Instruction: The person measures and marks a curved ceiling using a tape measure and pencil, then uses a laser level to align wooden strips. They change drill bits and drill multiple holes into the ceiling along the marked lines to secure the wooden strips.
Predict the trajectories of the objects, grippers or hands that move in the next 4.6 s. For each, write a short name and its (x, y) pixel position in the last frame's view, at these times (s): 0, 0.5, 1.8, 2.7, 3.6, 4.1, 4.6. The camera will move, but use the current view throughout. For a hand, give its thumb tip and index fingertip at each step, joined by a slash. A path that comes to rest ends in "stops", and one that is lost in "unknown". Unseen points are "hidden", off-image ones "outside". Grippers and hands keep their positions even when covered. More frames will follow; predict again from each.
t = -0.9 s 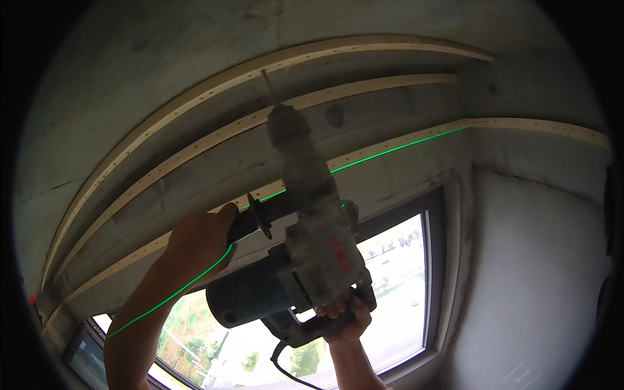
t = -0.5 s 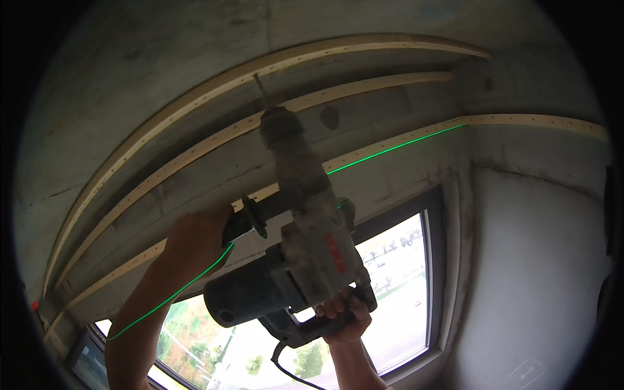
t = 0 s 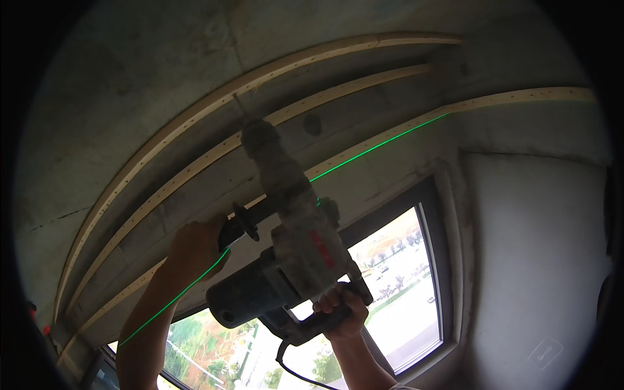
grey corded rotary hammer drill: (293, 248) (294, 247) (320, 260) stops
left hand: (225, 248)/(221, 227) (220, 246)/(222, 227) (233, 252)/(239, 240) (235, 246)/(240, 233) stops
right hand: (348, 294)/(341, 289) (346, 288)/(338, 287) (380, 300)/(372, 302) (382, 293)/(374, 299) (378, 294)/(366, 291) stops

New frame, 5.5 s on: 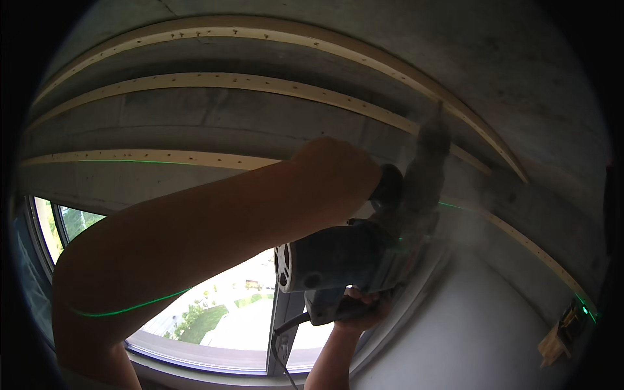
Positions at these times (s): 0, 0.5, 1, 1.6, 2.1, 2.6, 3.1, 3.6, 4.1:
left hand: (342, 191)/(347, 184) (344, 191)/(345, 186) (355, 193)/(352, 187) (357, 188)/(354, 184) (354, 181)/(351, 179) (359, 180)/(357, 176) (357, 178)/(362, 172) (339, 181)/(353, 169) (340, 186)/(352, 175)
right hand: (389, 293)/(384, 287) (389, 287)/(384, 280) (393, 288)/(390, 279) (393, 288)/(390, 278) (393, 286)/(391, 276) (396, 282)/(394, 275) (398, 284)/(394, 277) (393, 294)/(384, 295) (390, 295)/(383, 296)

